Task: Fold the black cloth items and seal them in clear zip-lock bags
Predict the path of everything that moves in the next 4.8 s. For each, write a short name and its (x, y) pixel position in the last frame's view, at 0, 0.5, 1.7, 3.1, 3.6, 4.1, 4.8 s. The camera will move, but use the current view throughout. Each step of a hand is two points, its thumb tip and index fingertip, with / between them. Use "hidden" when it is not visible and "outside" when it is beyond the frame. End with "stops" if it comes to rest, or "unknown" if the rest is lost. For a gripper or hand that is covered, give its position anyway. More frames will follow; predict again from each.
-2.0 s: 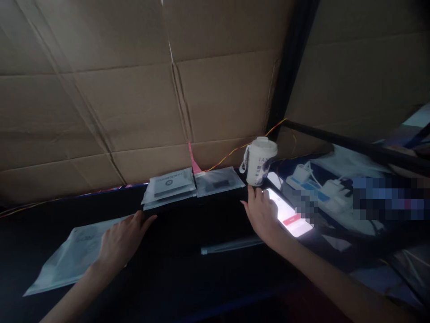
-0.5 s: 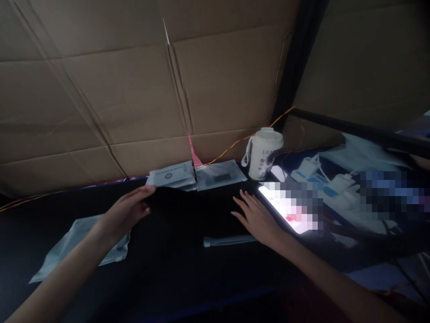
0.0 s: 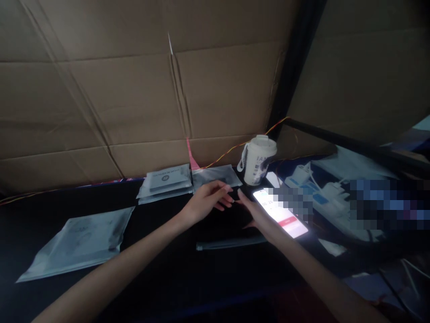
black cloth: (218, 221) (219, 219) (232, 218) (201, 223) (209, 224) (213, 225) (231, 191)
left hand: (230, 187)/(230, 193) (219, 201)/(218, 196) (223, 225)/(226, 217) (199, 198)/(198, 191) (207, 217)/(219, 213) (209, 222)/(218, 212) (199, 222)/(202, 217)

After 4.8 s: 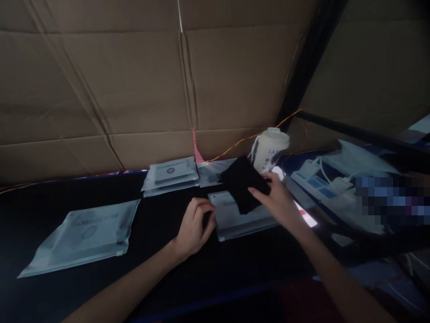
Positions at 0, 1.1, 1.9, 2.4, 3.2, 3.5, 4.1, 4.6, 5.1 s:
black cloth: (243, 184) (236, 220) (216, 201) (245, 246) (233, 240) (229, 230) (232, 230) (238, 236) (216, 241)
frosted zip-lock bag with logo: (241, 217) (236, 214) (239, 225) (224, 219) (231, 217) (239, 218) (242, 213) (240, 219) (240, 241)
left hand: (212, 214)/(216, 210) (236, 237)/(241, 217) (215, 211)/(216, 200) (227, 258)/(251, 245) (217, 257)/(248, 248) (216, 245)/(237, 230) (225, 233)/(238, 226) (240, 247)/(252, 239) (197, 215)/(200, 223)
right hand: (250, 189)/(255, 177) (251, 235)/(241, 226) (253, 236)/(245, 217) (246, 232)/(238, 233) (262, 229)/(245, 221) (264, 236)/(245, 230) (241, 229)/(223, 221) (253, 229)/(235, 219) (231, 257)/(223, 242)

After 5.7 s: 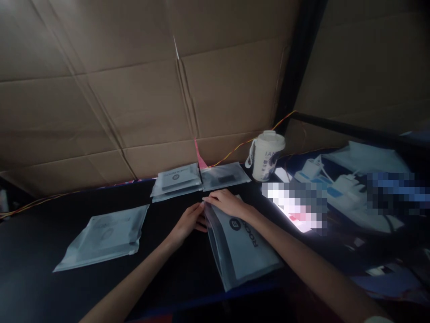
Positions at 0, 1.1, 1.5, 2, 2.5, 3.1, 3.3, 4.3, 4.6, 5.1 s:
frosted zip-lock bag with logo: (241, 240) (243, 234) (242, 252) (222, 228) (206, 220) (207, 219) (211, 218) (186, 167) (179, 153) (182, 171)
left hand: (208, 202)/(209, 211) (233, 279)/(236, 311) (243, 276)/(252, 261) (225, 226)/(218, 208) (212, 215)/(208, 201) stops
right hand: (204, 198)/(209, 206) (211, 193)/(215, 200) (203, 196)/(194, 202) (211, 191)/(209, 189) (210, 204)/(210, 193) (211, 205)/(211, 195) (217, 198)/(214, 197) (234, 179)/(233, 185) (231, 184)/(228, 188) (227, 189)/(226, 193)

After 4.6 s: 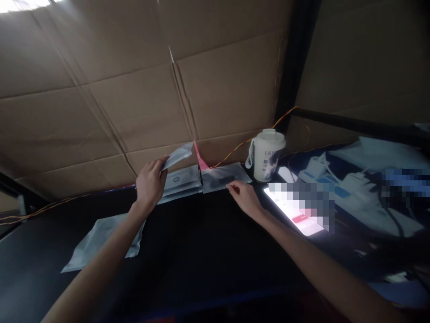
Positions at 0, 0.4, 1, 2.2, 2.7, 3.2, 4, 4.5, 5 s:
frosted zip-lock bag with logo: (177, 156) (182, 173) (178, 174) stops
frosted zip-lock bag with logo: (101, 240) (101, 240) (101, 240) (110, 239) (186, 225) (197, 217) (195, 216) (214, 210) (220, 212)
left hand: (167, 169)/(168, 158) (179, 184)/(182, 174) (197, 214)/(200, 211) (120, 253)/(135, 244) (211, 245)/(202, 224) (219, 238)/(213, 219) (214, 239)/(221, 238) (189, 239)/(193, 238) (189, 242)/(190, 240)
right hand: (230, 186)/(228, 190) (227, 191)/(225, 195) (230, 193)/(230, 197) (233, 189)/(234, 192) (229, 193)/(233, 199) (216, 228)/(236, 233) (219, 229)/(230, 232) (243, 216)/(252, 219) (248, 213)/(261, 218)

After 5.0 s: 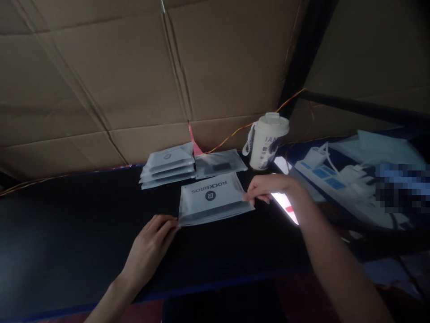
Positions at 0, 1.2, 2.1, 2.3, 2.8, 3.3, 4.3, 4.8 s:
frosted zip-lock bag with logo: (212, 199) (215, 200) (209, 211) (208, 208) (206, 208) (233, 199) (231, 212) (233, 216)
black cloth: (212, 210) (217, 213) (203, 221) (193, 216) (189, 217) (164, 203) (200, 203) (204, 206)
left hand: (177, 229)/(179, 226) (203, 218)/(209, 206) (186, 202)/(176, 196) (187, 200)/(173, 187) (191, 204)/(181, 189) (153, 193)/(155, 188) (193, 194)/(192, 177) (202, 200)/(208, 189)
right hand: (242, 201)/(254, 206) (211, 191)/(212, 187) (213, 186)/(221, 191) (213, 184)/(217, 192) (211, 189)/(208, 188) (235, 186)/(240, 181) (219, 190)/(224, 177) (215, 193)/(220, 179)

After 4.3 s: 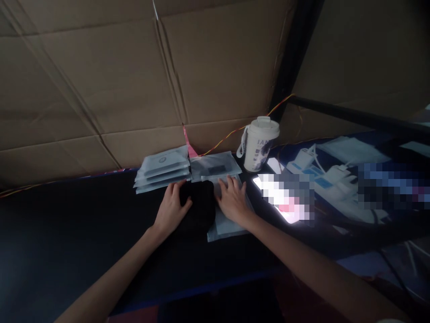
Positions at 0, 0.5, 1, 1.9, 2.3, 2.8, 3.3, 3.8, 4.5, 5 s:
left hand: (190, 197)/(188, 181) (198, 203)/(204, 192) (214, 235)/(210, 203) (210, 227)/(209, 204) stops

